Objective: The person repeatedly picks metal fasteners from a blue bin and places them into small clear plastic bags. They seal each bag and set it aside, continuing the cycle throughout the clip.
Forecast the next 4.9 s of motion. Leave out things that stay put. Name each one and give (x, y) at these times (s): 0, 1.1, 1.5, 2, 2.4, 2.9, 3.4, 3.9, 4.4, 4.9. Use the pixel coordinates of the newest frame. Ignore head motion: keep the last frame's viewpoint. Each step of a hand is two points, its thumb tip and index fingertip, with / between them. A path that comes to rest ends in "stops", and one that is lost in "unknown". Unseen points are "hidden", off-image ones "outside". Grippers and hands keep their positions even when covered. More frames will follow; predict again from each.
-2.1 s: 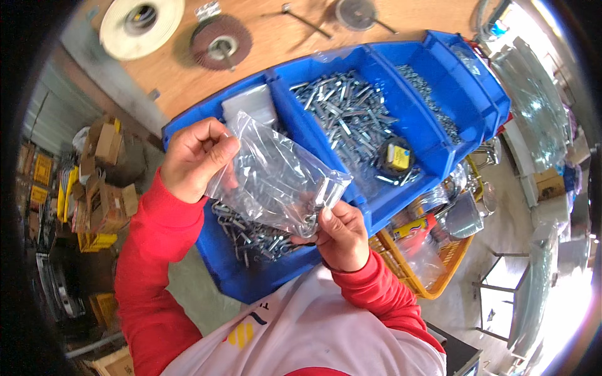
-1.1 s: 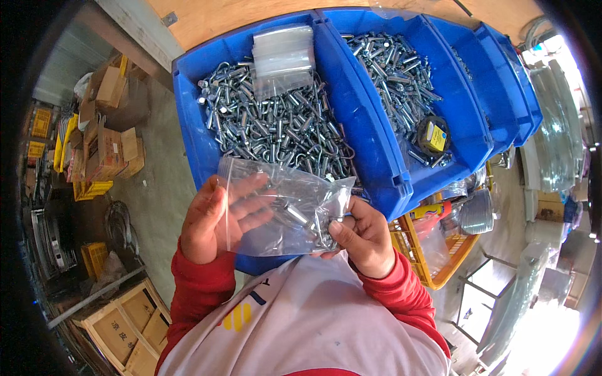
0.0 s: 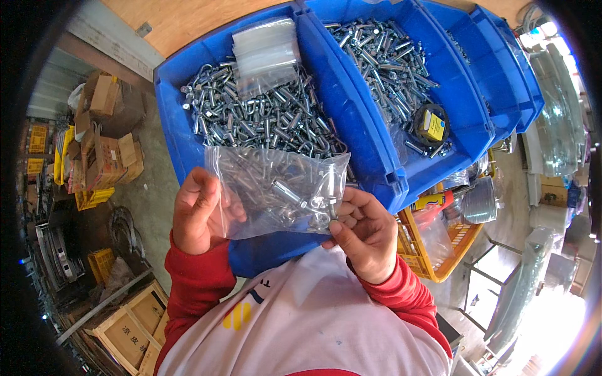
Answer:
clear zip bag with fasteners: (277, 193) (297, 197) (305, 202) (298, 195) (296, 194) (299, 188) (289, 194) (302, 126) (329, 92) (321, 141)
bunch of silver bolts: hidden hidden hidden hidden (421, 136) (318, 199) (325, 180) (333, 156) (342, 127) (335, 163)
left hand: (208, 182)/(214, 176) (273, 210)/(252, 204) (280, 229)/(294, 222) (292, 209)/(303, 174) (284, 205)/(297, 175) (298, 200)/(310, 177) (279, 202)/(303, 169) (343, 205)/(340, 114) (341, 163)/(354, 139) (318, 218)/(335, 187)
right hand: (332, 227)/(334, 188) (316, 233)/(320, 231) (443, 156)/(435, 150) (411, 157)/(410, 153) (418, 137)/(421, 131) (321, 204)/(320, 191) (308, 209)/(297, 192) (329, 102)/(337, 88) (375, 158)/(368, 156) (342, 194)/(332, 176)

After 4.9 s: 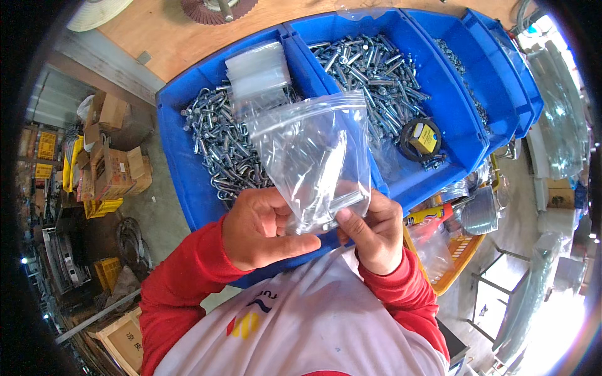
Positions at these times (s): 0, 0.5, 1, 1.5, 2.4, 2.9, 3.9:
clear zip bag with fasteners: (315, 162) (303, 156) (293, 147) (288, 147) (286, 159) (240, 188) (226, 174)
bunch of silver bolts: (329, 183) (316, 171) (306, 157) (300, 158) hidden hidden hidden
left hand: (311, 236)/(328, 207) (287, 188)/(310, 179) (265, 171)/(309, 164) (289, 203)/(304, 165) (265, 183)/(292, 154) (206, 188)/(222, 173) (198, 170)/(212, 161)
right hand: (336, 213)/(328, 196) (324, 208)/(328, 171) (313, 212)/(326, 169) (313, 206)/(324, 177) (306, 217)/(304, 206) (454, 168)/(454, 166) (433, 168)/(432, 167)

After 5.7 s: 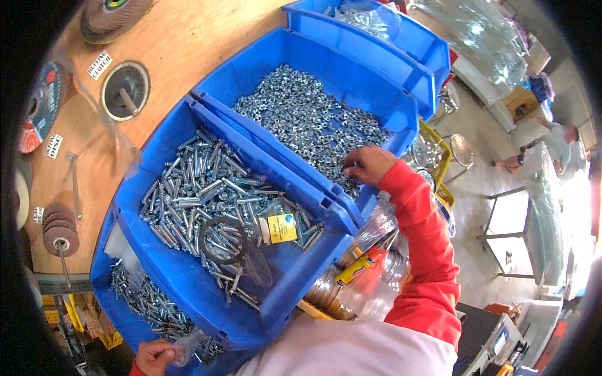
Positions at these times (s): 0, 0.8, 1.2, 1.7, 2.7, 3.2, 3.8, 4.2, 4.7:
clear zip bag with fasteners: (188, 346) (198, 332) (204, 334) (192, 336) (178, 347) (191, 367) outside outside outside
small silver nuts: hidden (363, 145) (249, 326) hidden hidden hidden hidden hidden hidden
left hand: (171, 350)/(174, 356) (184, 340)/(184, 328) (202, 342)/(195, 324) (203, 340)/(191, 319) (159, 348)/(148, 336) (185, 365)/(184, 365) outside outside outside
right hand: (348, 170)/(352, 165) (356, 143)/(360, 140) (254, 329)/(252, 320) (199, 344)/(172, 327) (194, 344)/(191, 332) (199, 363)/(200, 362) (195, 374)/(196, 371) outside outside

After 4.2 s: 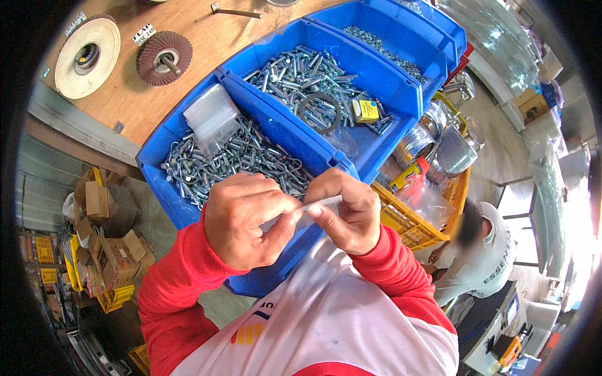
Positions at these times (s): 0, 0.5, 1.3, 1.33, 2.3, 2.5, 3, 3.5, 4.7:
clear zip bag with fasteners: (301, 211) (291, 242) (311, 221) (312, 220) (315, 203) (315, 195) (310, 189) (311, 194) (269, 221)
left hand: (293, 215)/(287, 216) (282, 244)/(276, 240) (286, 236)/(286, 227) (286, 235)/(286, 228) (294, 220)/(290, 205) (295, 211)/(293, 203) (296, 199)/(294, 194) (302, 199)/(298, 198) (256, 221)/(256, 221)
right hand: (309, 205)/(312, 200) (308, 236)/(313, 233) (340, 210)/(345, 208) (341, 208)/(345, 206) (334, 196)/(336, 189) (331, 196)/(333, 188) (322, 190)/(324, 182) (324, 194)/(324, 187) (277, 231)/(281, 221)

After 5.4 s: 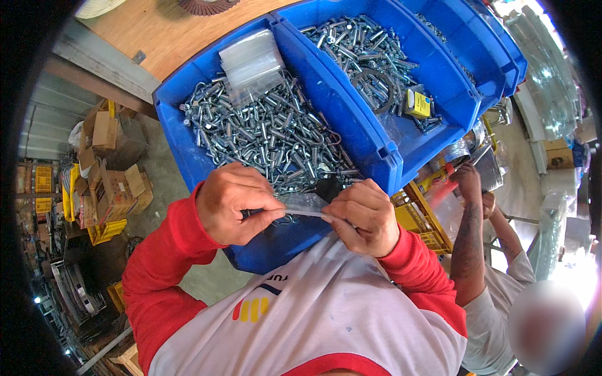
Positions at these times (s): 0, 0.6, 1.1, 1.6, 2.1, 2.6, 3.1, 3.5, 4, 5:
clear zip bag with fasteners: (303, 206) (307, 218) (291, 199) (332, 200) (478, 162) (513, 11) hidden hidden hidden hidden
left hand: (279, 213)/(276, 211) (263, 220)/(263, 217) (271, 196)/(265, 190) (310, 192)/(297, 188) (298, 142)/(290, 143) (273, 125)/(269, 128) (253, 136)/(249, 137) (224, 124)/(222, 127) (227, 121)/(222, 126) (252, 120)/(262, 124)
right hand: (331, 217)/(328, 210) (342, 225)/(346, 221) (304, 201)/(310, 192) (342, 201)/(345, 196) (518, 149)/(505, 164) unknown

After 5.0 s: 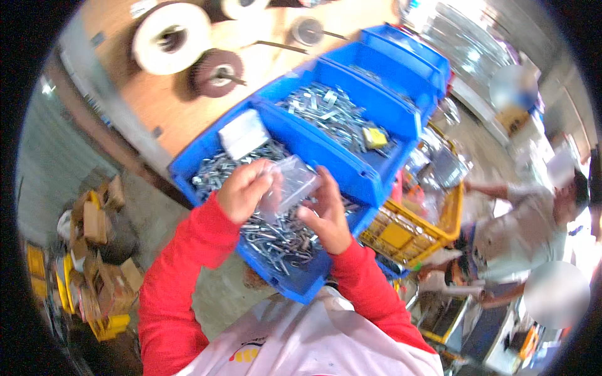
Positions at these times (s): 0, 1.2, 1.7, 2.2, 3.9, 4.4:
empty clear zip bag: (288, 186) (289, 226) (275, 229) (285, 219) (285, 210) (286, 216)
left hand: (267, 174)/(273, 178) (275, 226)/(277, 214) (262, 218)/(260, 216) (276, 223)/(267, 224) (262, 216)/(257, 206) unknown
right hand: (296, 210)/(312, 177) (297, 228)/(289, 232) (282, 241)/(286, 230) (278, 247)/(280, 229) (288, 229)/(286, 230) (286, 232)/(284, 233)

